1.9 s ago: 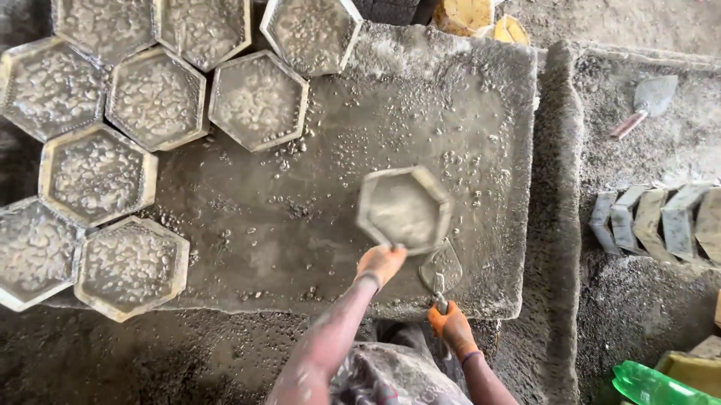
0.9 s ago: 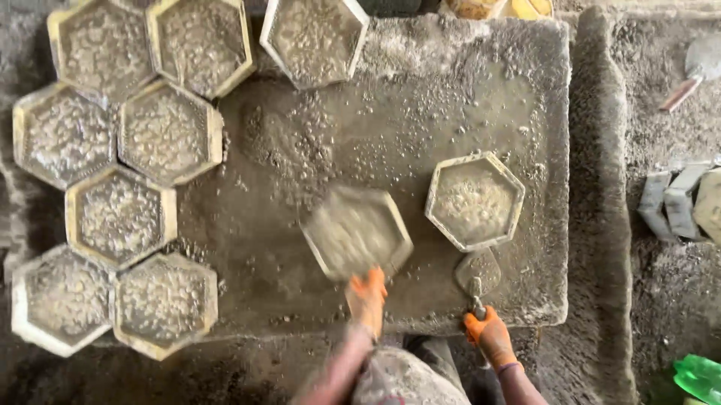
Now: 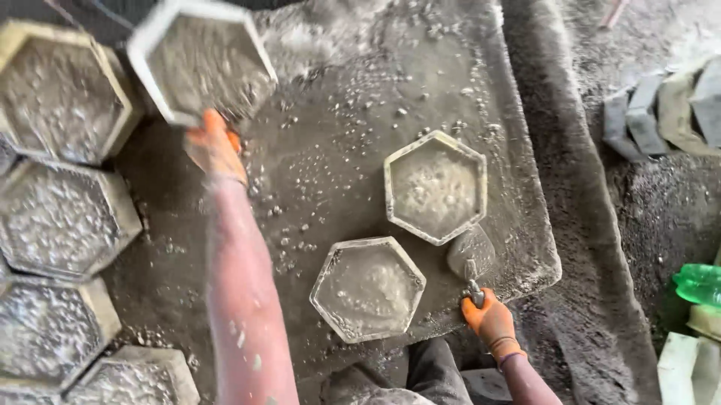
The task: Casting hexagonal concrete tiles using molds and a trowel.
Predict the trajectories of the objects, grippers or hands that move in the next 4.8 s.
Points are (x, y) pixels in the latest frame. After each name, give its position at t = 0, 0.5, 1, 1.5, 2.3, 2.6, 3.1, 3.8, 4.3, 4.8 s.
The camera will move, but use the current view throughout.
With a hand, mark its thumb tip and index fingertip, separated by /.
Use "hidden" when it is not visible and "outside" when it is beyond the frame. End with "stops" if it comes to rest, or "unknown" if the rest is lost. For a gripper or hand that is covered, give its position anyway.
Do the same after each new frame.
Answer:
metal trowel: (471, 262) (459, 247) (472, 259) (491, 266) (472, 241) (469, 248) (494, 273) (432, 272) (437, 258) (393, 158)
white hexagonal mold with concrete: (203, 64) (321, 147) (348, 176) stops
yellowish hexagonal mold with concrete: (59, 94) (59, 94) (40, 77) (130, 101) (266, 284) (275, 301) (304, 324) (320, 321) (334, 336) (334, 336)
left hand: (210, 110)/(217, 119) (359, 182)/(361, 190) (127, 121)/(96, 106) (198, 126)/(194, 130) (304, 300)/(303, 298) (314, 320)/(309, 318) (272, 324)/(251, 324) (288, 329)/(283, 341) outside (294, 387)/(289, 376)
right hand: (466, 298)/(476, 293) (449, 283)/(458, 280) (461, 299)/(466, 290) (477, 298)/(485, 299) (463, 279)/(471, 280) (460, 282)/(465, 282) (480, 299)/(483, 301) (433, 312)/(440, 299) (437, 297)/(442, 287) (406, 202)/(410, 196)

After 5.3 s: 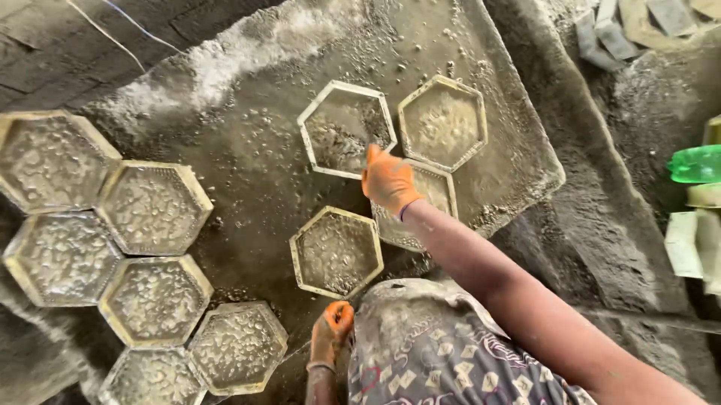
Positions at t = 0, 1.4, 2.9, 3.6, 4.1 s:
metal trowel: (363, 133) (356, 258) (493, 187) (488, 190) (464, 203)
yellowish hexagonal mold with concrete: (336, 252) (336, 271) (347, 246) stops
left hand: (349, 308)/(346, 305) (313, 305)/(312, 304) (438, 255)/(418, 229) (463, 216)/(443, 193) (451, 199)/(435, 178)
right hand: (373, 168)/(378, 159) (384, 285)/(383, 267) (491, 229)/(495, 222) (480, 231)/(485, 222) (456, 243)/(456, 238)

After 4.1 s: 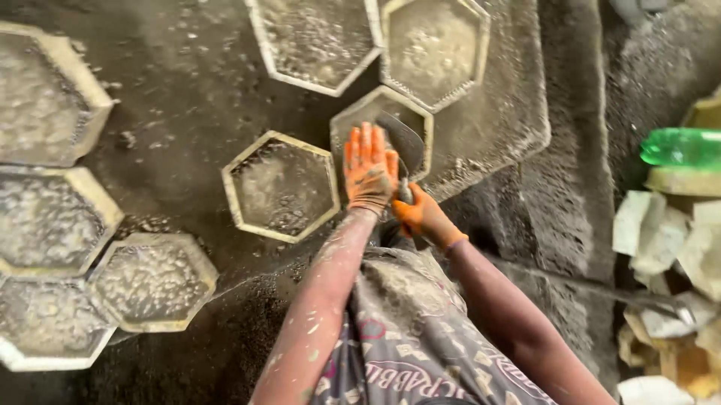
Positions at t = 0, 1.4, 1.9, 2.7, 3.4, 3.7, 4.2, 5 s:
metal trowel: (402, 158) (270, 238) (414, 164) (395, 49) (373, 74) outside (287, 37) (407, 67)
yellowish hexagonal mold with concrete: (281, 186) (281, 186) (281, 186) (281, 186) (281, 186) (281, 186) (281, 186) (222, 193)
left hand: (390, 152)/(373, 127) (226, 254)/(213, 240) (303, 195)/(295, 176) (366, 92)/(339, 60) (363, 49)/(344, 18) (224, 83)/(189, 56) (273, 297)/(254, 293) (212, 216)/(178, 222)
right hand: (389, 201)/(391, 195) (292, 261)/(308, 256) (415, 207)/(422, 197) (396, 91)/(408, 89) (371, 99)/(379, 111) (314, 33)/(331, 28) (291, 71)/(296, 82) (427, 99)/(437, 95)

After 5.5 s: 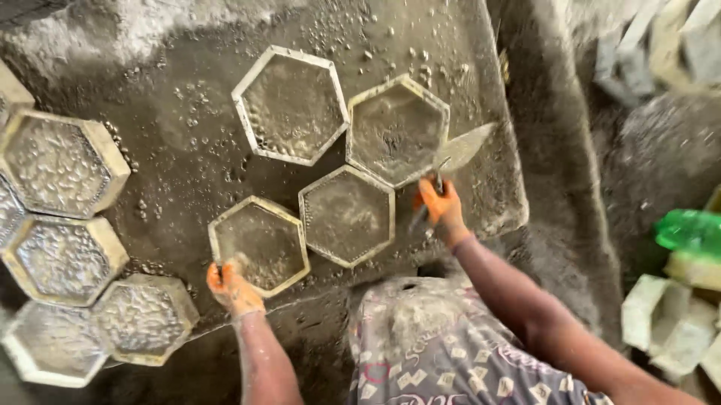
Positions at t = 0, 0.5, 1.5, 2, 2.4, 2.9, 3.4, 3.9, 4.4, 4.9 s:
metal trowel: (456, 158) (466, 38) (493, 257) (467, 259) (419, 245) (436, 229) (351, 246) (429, 277) (372, 252) (309, 231)
cream hexagonal mold with concrete: (398, 130) (392, 56) (371, 104) stops
grey-beige hexagonal mold with concrete: (347, 215) (409, 166) (468, 175) stops
yellowish hexagonal mold with concrete: (259, 246) (340, 209) (382, 205) stops
beige hexagonal mold with concrete: (62, 164) (62, 164) (104, 136) (181, 197) (329, 243) (349, 271) stops
yellowish hexagonal mold with concrete: (9, 96) (9, 96) (9, 96) (9, 96) (9, 96) (9, 96) (9, 96) (71, 138) (158, 166) (281, 260)
left hand: (230, 259)/(211, 258) (312, 241)/(298, 235) (162, 159)/(151, 155) (233, 202)/(234, 201) (382, 250)/(381, 248) (320, 263)/(310, 260) (281, 260)/(279, 255) (129, 138)/(128, 138) (218, 178)/(222, 175) (306, 294)/(305, 291)
right hand: (424, 183)/(427, 177) (446, 59)/(441, 63) (481, 294)/(485, 293) (455, 284)/(457, 283) (421, 293)/(418, 275) (438, 270)/(440, 245) (362, 287)/(362, 278) (434, 316)/(435, 305) (373, 290)/(377, 279) (335, 286)/(334, 252)

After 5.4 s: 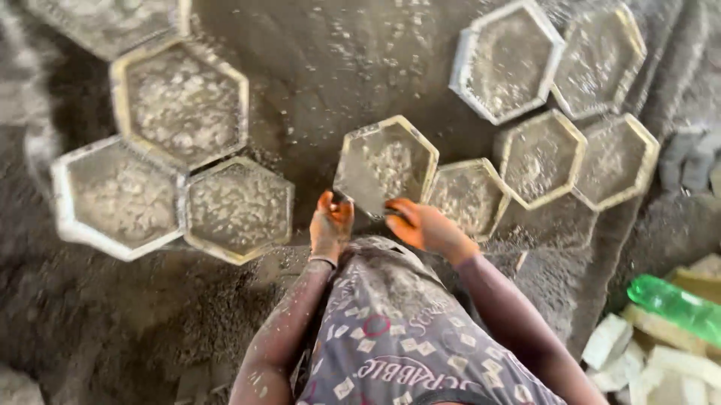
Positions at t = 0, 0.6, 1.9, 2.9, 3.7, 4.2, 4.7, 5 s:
metal trowel: (366, 191) (441, 196) (406, 197) (454, 177) (520, 268) (548, 275) (572, 245) (558, 239)
yellowish hexagonal mold with concrete: (386, 166) (393, 182) (392, 177) (351, 135) (330, 128) (366, 149) stops
left hand: (347, 204)/(333, 193) (346, 201)/(334, 190) (345, 192)/(340, 192) (309, 180)/(303, 180) (296, 163)/(283, 168) (284, 188)/(276, 186) unknown
right hand: (390, 223)/(389, 207) (458, 233)/(451, 216) (411, 237)/(412, 219) (423, 201)/(422, 188) (473, 282)/(488, 275) (486, 275)/(496, 266) (504, 235)/(510, 223) (491, 236)/(496, 226)

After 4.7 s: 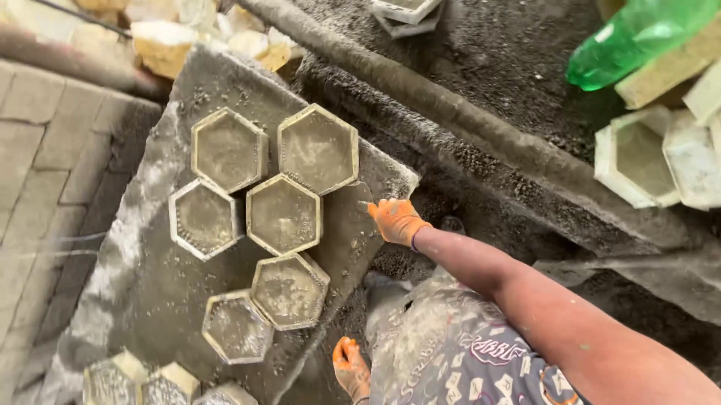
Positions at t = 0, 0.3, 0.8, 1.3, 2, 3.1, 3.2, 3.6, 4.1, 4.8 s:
metal trowel: (360, 200) (362, 204) (404, 207) (522, 130) (504, 83) (494, 94) stops
grey-beige hexagonal mold with concrete: (318, 149) (318, 149) (318, 149) (330, 159) (369, 185) (364, 188) (363, 187) (358, 169) (274, 177) (268, 172)
right hand: (381, 217)/(373, 207) (380, 227)/(379, 215) (434, 235)/(432, 215) (525, 160)/(540, 148) (474, 115)/(483, 101) (400, 181)/(404, 179) (401, 181)/(402, 177) (401, 172)/(398, 167) (315, 161)/(318, 161) (309, 151)/(308, 147)

